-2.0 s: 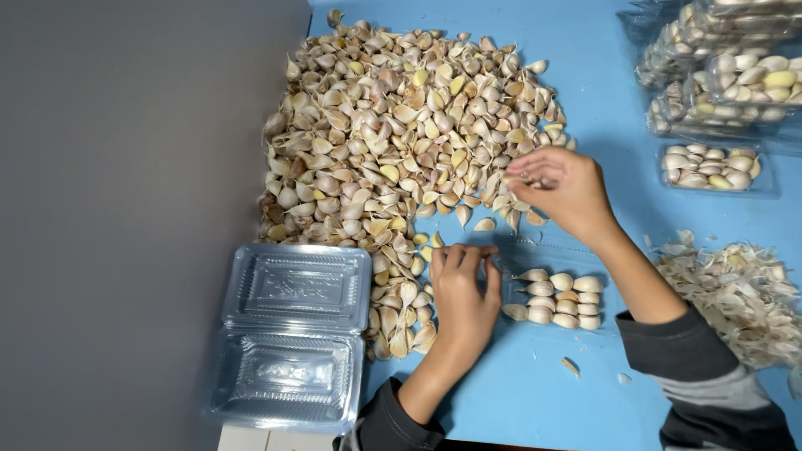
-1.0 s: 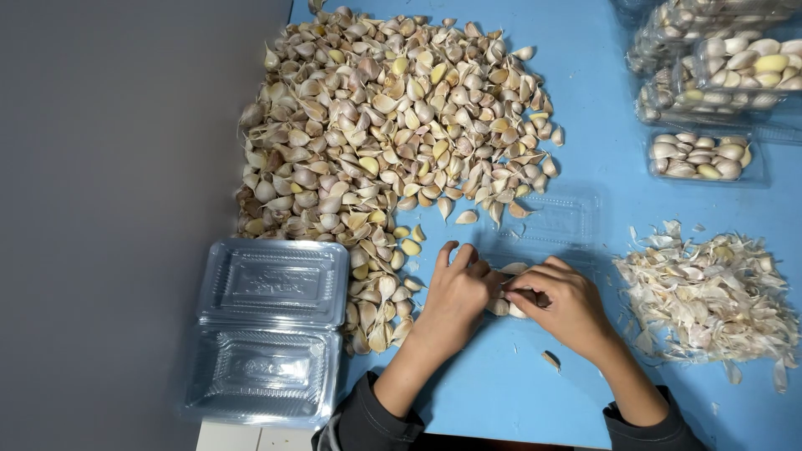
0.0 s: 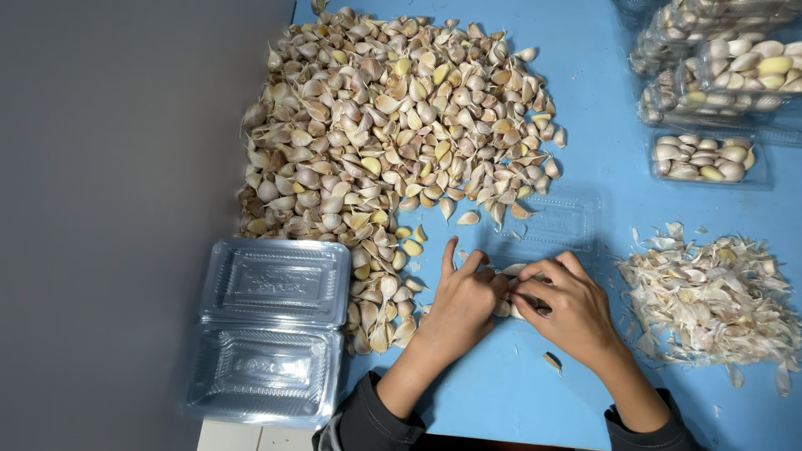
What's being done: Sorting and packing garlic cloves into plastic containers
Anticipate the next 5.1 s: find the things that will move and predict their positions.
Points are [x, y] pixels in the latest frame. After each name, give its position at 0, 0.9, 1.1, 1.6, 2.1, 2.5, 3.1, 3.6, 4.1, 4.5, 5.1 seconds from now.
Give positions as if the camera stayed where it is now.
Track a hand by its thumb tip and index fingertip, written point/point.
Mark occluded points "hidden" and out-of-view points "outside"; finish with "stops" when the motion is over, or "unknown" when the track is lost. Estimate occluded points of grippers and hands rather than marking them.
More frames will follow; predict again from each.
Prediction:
garlic clove: [513, 286] [504, 184] hidden hidden hidden hidden hidden hidden hidden hidden hidden
garlic clove: hidden hidden hidden [458, 167] [489, 219] [503, 281] [500, 282] hidden hidden hidden [494, 281]
garlic clove: hidden hidden hidden hidden hidden hidden hidden hidden hidden [469, 164] [487, 225]
left hand: [499, 294]/[498, 291] [498, 295]/[499, 298] [498, 295]/[500, 298] [490, 285]/[496, 280] [454, 257]/[467, 251] [464, 260]/[480, 259] [471, 259]/[484, 260] [475, 266]/[483, 265] [496, 290]/[494, 286] [490, 283]/[489, 275] [460, 262]/[475, 257]
right hand: [516, 294]/[523, 294] [492, 188]/[492, 179] [467, 180]/[463, 164] [464, 173]/[464, 163] [495, 229]/[493, 215] [510, 288]/[506, 280] [517, 285]/[505, 291] [513, 260]/[503, 259] [486, 169]/[479, 166] [470, 169]/[461, 160] [494, 229]/[495, 218]

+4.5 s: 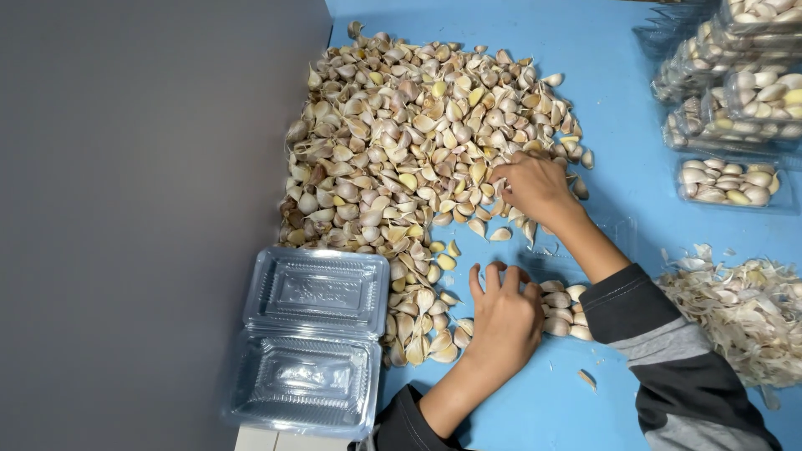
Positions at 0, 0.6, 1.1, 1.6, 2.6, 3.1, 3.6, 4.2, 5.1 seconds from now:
garlic clove: [500, 185] [526, 246] [532, 290] [539, 291] [551, 287] [551, 287] [551, 287] [551, 287] hidden
left hand: [529, 304]/[528, 296] [502, 282]/[518, 278] [514, 297]/[520, 299] [522, 296]/[527, 290] [534, 296]/[533, 293] [529, 298]/[528, 291] [529, 300]/[526, 292] [534, 300]/[532, 295] [510, 285]/[511, 283]
right hand: [502, 190]/[493, 181] [533, 250]/[534, 240] [544, 296]/[537, 289] [566, 291]/[554, 293] [573, 292]/[569, 295] [572, 289]/[572, 294] [574, 288]/[572, 297] [585, 276]/[581, 274] [552, 197]/[552, 191]

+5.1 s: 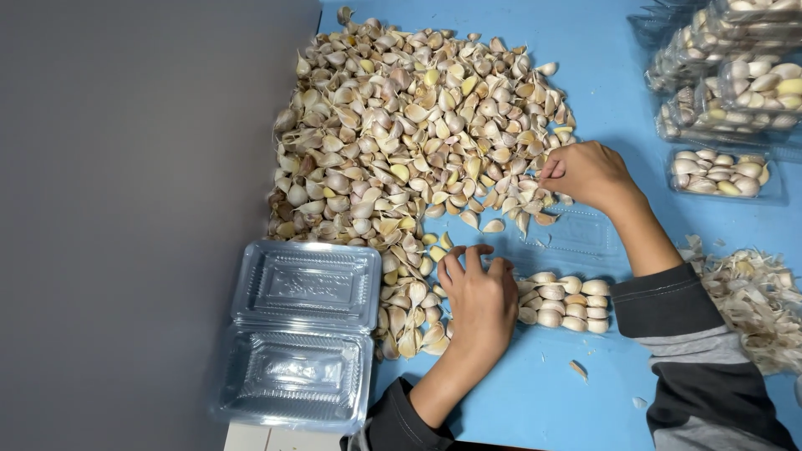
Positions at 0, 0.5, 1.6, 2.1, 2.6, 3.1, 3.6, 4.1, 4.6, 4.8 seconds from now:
garlic clove: hidden [537, 174] [536, 245] [526, 273] stops
left hand: [502, 276]/[503, 274] [501, 275]/[504, 273] [539, 276]/[533, 244] [525, 281]/[525, 279] [500, 286]/[518, 281] [505, 283]/[527, 279] [520, 286]/[523, 283] [519, 283]/[519, 280] [512, 282]/[512, 280] [501, 279]/[504, 277]
right hand: [544, 186]/[545, 181] [546, 183]/[546, 175] [559, 234]/[553, 232] [539, 288]/[535, 266] [541, 281]/[542, 276] [552, 281]/[548, 279] [546, 288]/[548, 287] [547, 280]/[552, 278] [539, 217]/[537, 214] [509, 212]/[508, 206]

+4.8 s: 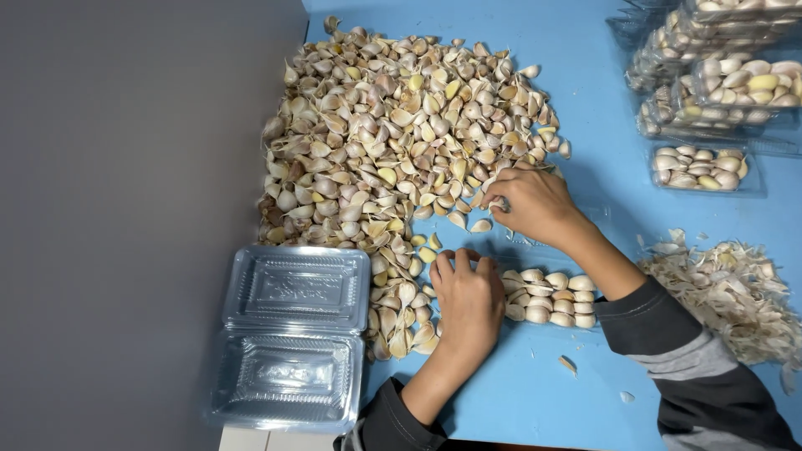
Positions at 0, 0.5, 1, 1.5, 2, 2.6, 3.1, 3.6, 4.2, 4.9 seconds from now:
garlic clove: hidden hidden [448, 200] [510, 262] [506, 295] [515, 288] [518, 281] [516, 282] [513, 297] [514, 298]
left hand: [488, 277]/[491, 275] [479, 275]/[484, 274] [472, 279]/[484, 269] [469, 280]/[482, 266] [474, 278]/[490, 268] [475, 277]/[490, 270] [520, 288]/[522, 275] [517, 283]/[511, 280] [505, 277]/[504, 277] [485, 271]/[490, 241]
right hand: [494, 212]/[494, 205] [468, 218]/[462, 207] [470, 212]/[463, 205] [523, 267]/[517, 257] [515, 296]/[514, 296] [524, 292]/[521, 286] [531, 285]/[531, 276] [523, 291]/[524, 280] [522, 299]/[525, 297] [626, 256]/[614, 245]

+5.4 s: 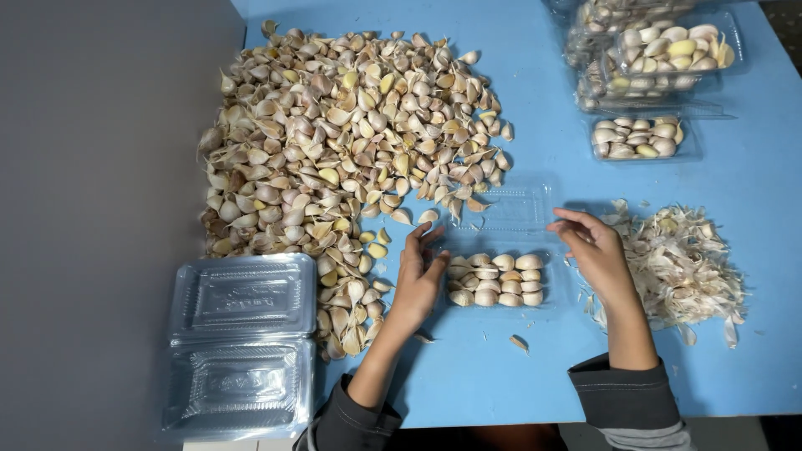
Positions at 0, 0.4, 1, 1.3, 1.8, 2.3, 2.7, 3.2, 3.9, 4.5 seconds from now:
clear plastic clamshell container of garlic: [495, 279] [497, 279] [501, 279] [515, 270] [669, 120] [669, 147] [668, 156] [663, 159] [659, 165] [636, 197]
left hand: [445, 255]/[430, 225] [428, 239]/[448, 240] [461, 271]/[437, 249] [473, 271]/[452, 245] [631, 124]/[592, 96] [641, 147]/[611, 124] [640, 148]/[608, 117] [635, 120]/[617, 134] [635, 123]/[621, 136] [609, 153]/[603, 168]
right hand: [559, 231]/[554, 213] [604, 209]/[570, 231] [553, 286]/[567, 254] [572, 284]/[590, 249] [764, 125]/[785, 99] [743, 154]/[755, 140] [737, 155]/[756, 132] [733, 152]/[732, 142] [728, 158]/[724, 152] [709, 197]/[707, 186]

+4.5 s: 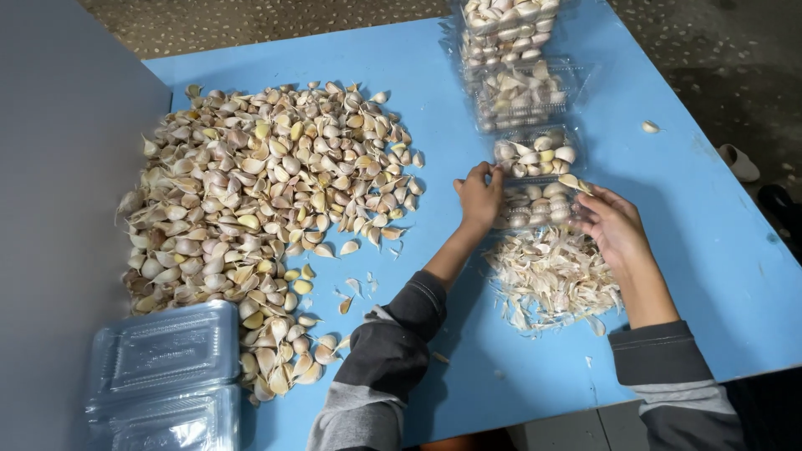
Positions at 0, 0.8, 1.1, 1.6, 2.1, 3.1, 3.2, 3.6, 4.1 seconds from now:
clear plastic clamshell container of garlic: [534, 204] [533, 193] [528, 194] [521, 203] [525, 213] [542, 131] stops
left hand: [498, 168]/[497, 182] [492, 158]/[497, 170] [491, 159]/[497, 162] [466, 185]/[466, 186] [481, 196]/[466, 180] [500, 132]/[485, 112] [500, 130]/[483, 110] [499, 127]/[481, 108] [497, 120]/[477, 114]
right hand: [580, 197]/[581, 187] [579, 178]/[585, 160] [573, 179]/[582, 154] [569, 194]/[573, 178] [580, 207]/[584, 189] [602, 127]/[607, 118] [601, 127]/[607, 118] [598, 124]/[607, 113] [602, 132]/[617, 119]

